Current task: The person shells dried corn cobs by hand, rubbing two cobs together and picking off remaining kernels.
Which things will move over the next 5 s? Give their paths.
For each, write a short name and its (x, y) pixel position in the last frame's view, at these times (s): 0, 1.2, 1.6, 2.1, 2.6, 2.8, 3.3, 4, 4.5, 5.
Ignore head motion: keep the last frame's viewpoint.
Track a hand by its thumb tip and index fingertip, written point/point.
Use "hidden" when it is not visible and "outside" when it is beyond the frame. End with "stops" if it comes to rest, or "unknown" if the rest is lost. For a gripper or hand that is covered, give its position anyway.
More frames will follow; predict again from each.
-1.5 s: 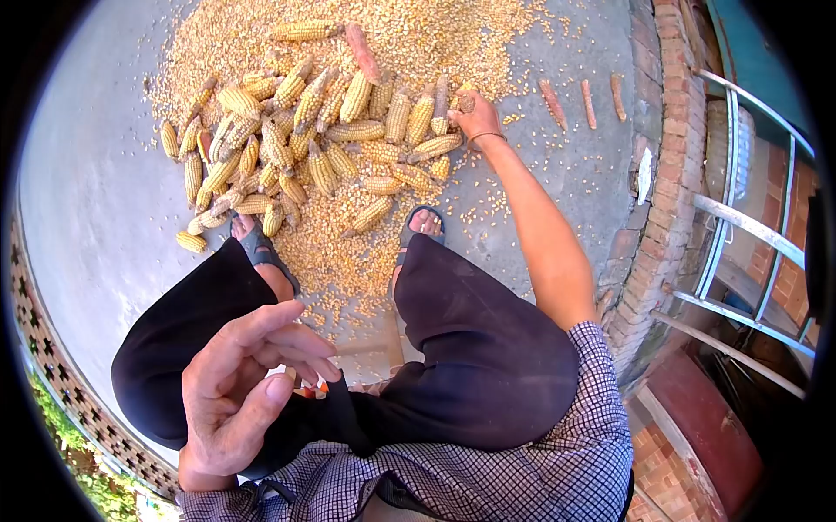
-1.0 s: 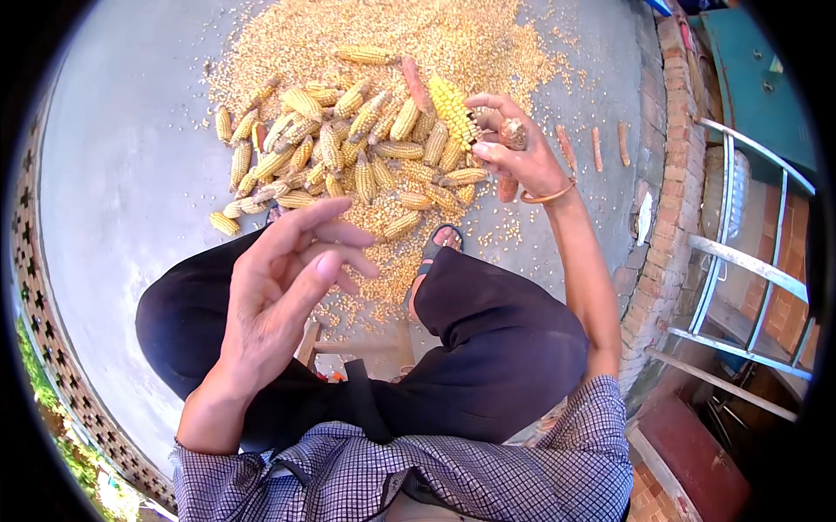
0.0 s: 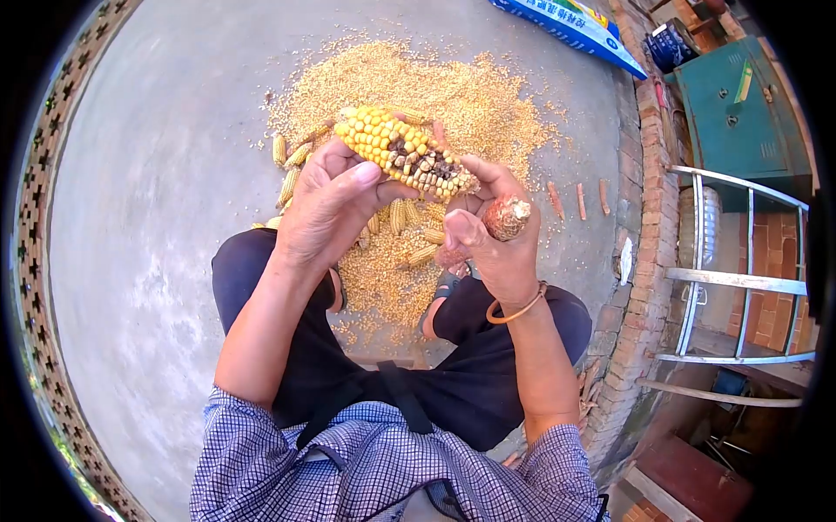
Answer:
yellow corn ear with dark moldy patch: (402, 151) (384, 163) (389, 167) (413, 186) (429, 204) (434, 204) (432, 207) (437, 231) (450, 219) (429, 243)
bare reddish corn cob: (502, 219) (438, 266) (488, 218) (493, 213) (498, 211) (499, 212) (496, 213) (474, 204) (505, 205) (446, 212)
left hand: (378, 159)/(397, 118) (355, 145)/(408, 124) (361, 144)/(413, 132) (399, 161)/(429, 165) (417, 179)/(455, 181) (436, 204)/(451, 185) (446, 236)/(437, 181) (436, 255)/(424, 226) (463, 248)/(458, 233) (445, 255)/(434, 233)
right hand: (445, 215)/(453, 167) (404, 235)/(426, 197) (458, 183)/(472, 165) (469, 177)/(470, 164) (474, 177)/(474, 162) (477, 176)/(477, 162) (475, 182)/(462, 167) (447, 182)/(459, 188) (461, 181)/(465, 193) (445, 213)/(454, 206)

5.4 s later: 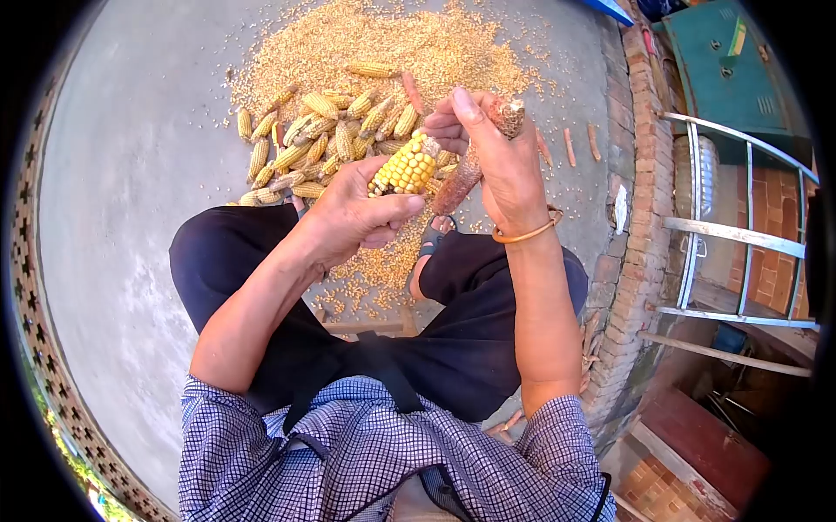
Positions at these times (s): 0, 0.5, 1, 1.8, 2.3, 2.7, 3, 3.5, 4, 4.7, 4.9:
yellow corn ear with dark moldy patch: (405, 170) (385, 188) (388, 173) (397, 164) (393, 180) (383, 182) (396, 171) (384, 167) (395, 164) (374, 187) (385, 196)
bare reddish corn cob: (477, 157) (414, 158) (443, 162) (468, 160) (424, 140) (410, 161) (431, 131) (410, 165) (453, 154) (414, 173) (417, 155)
left hand: (426, 202)/(420, 187) (416, 210)/(402, 182) (420, 196)/(413, 184) (423, 194)/(414, 180) (420, 203)/(410, 172) (421, 187)/(412, 167) (416, 197)/(408, 168) (418, 200)/(413, 184) (424, 193)/(421, 164) (403, 196)/(394, 167) (400, 204)/(393, 170)
right hand: (460, 89)/(444, 114) (390, 150)/(410, 147) (392, 148)/(405, 136) (424, 114)/(420, 119) (388, 130)/(407, 132) (374, 153)/(388, 129) (395, 121)/(400, 125) (370, 157)/(386, 136) (414, 117)/(402, 124) (368, 157)/(388, 147) (376, 145)/(397, 145)

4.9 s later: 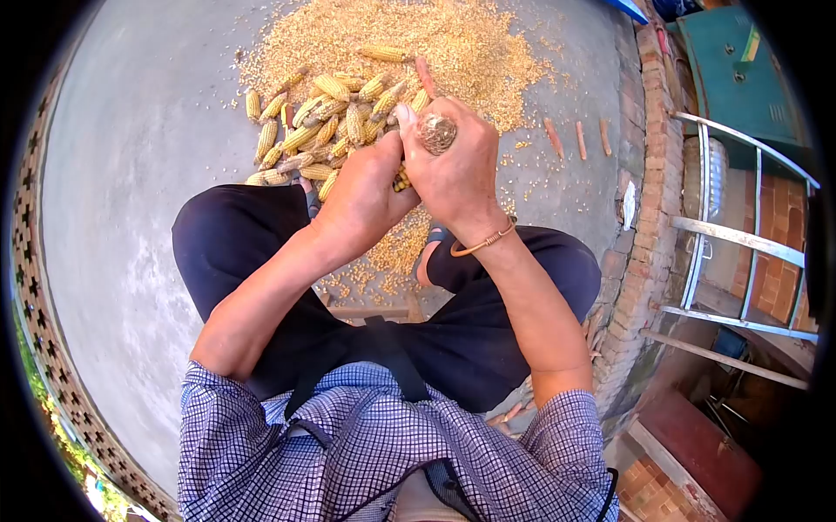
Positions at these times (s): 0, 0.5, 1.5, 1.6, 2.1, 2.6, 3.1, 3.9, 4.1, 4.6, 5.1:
yellow corn ear with dark moldy patch: (401, 175) (401, 147) (405, 165) (410, 169) (409, 143) (425, 172) (419, 171) (407, 169) (412, 187) (426, 159) (421, 191)
bare reddish corn cob: (436, 134) (464, 138) (451, 147) (455, 129) (485, 136) (473, 136) (418, 168) (452, 156) (435, 138) (503, 139) (433, 139)
left hand: (416, 184)/(410, 149) (415, 164)/(406, 140) (436, 189)/(438, 152) (432, 197)/(431, 152) (435, 156)/(433, 132) (444, 201)/(447, 154) (431, 202)/(431, 156) (442, 193)/(447, 161) (435, 200)/(434, 170) (451, 184)/(452, 153) (438, 217)/(432, 184)
right hand: (395, 122)/(416, 123) (404, 118)/(414, 97) (402, 132)/(417, 113) (409, 114)/(427, 110) (427, 119)/(430, 99) (429, 92)/(440, 114) (384, 162)/(410, 139) (401, 147)/(424, 130) (394, 127)/(426, 129) (444, 117)/(455, 111) (412, 127)/(438, 132)

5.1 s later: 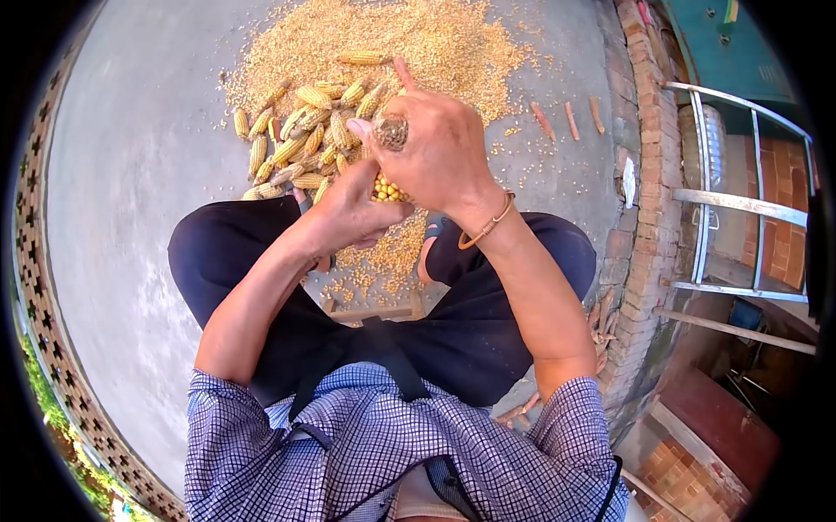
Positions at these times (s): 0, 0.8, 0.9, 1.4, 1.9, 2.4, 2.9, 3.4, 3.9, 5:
yellow corn ear with dark moldy patch: (388, 187) (386, 164) (382, 177) (391, 185) (378, 151) (389, 161) (378, 185) (365, 137) (367, 161) (363, 155)
bare reddish corn cob: (392, 134) (459, 128) (439, 147) (406, 125) (411, 161) (449, 124) (386, 133) (458, 137) (435, 138) (421, 138)
left hand: (408, 211)/(403, 179) (371, 131)/(418, 150) (378, 142)/(411, 154) (402, 202)/(402, 168) (390, 195)/(402, 168) (412, 195)/(413, 168) (407, 200)/(404, 172) (394, 157)/(402, 147) (360, 122)/(409, 154) (346, 112)/(383, 144)
right hand: (369, 126)/(397, 127) (383, 116)/(407, 113) (365, 139)/(403, 129) (368, 124)/(397, 134) (360, 163)/(380, 134) (395, 87)/(408, 123) (356, 130)/(392, 130) (419, 85)/(409, 80) (394, 108)/(387, 103) (361, 133)/(362, 91)

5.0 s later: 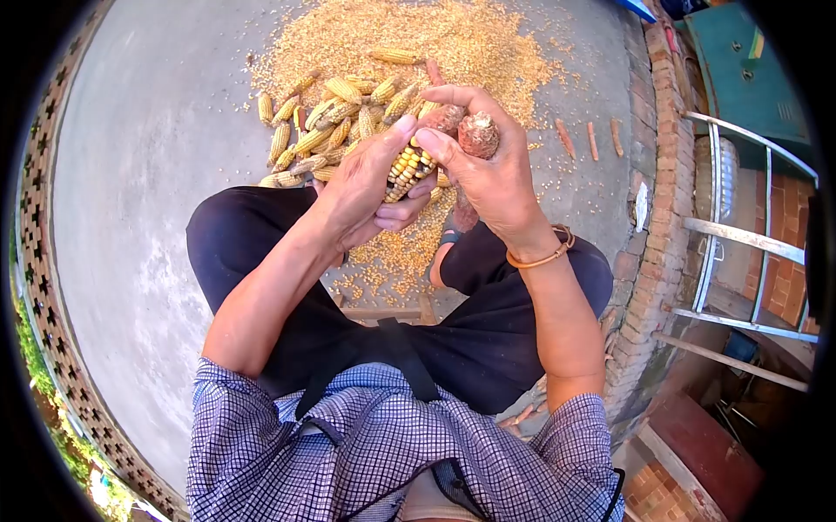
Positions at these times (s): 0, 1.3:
right hand: (417, 137)/(421, 94) (446, 121)/(444, 99)

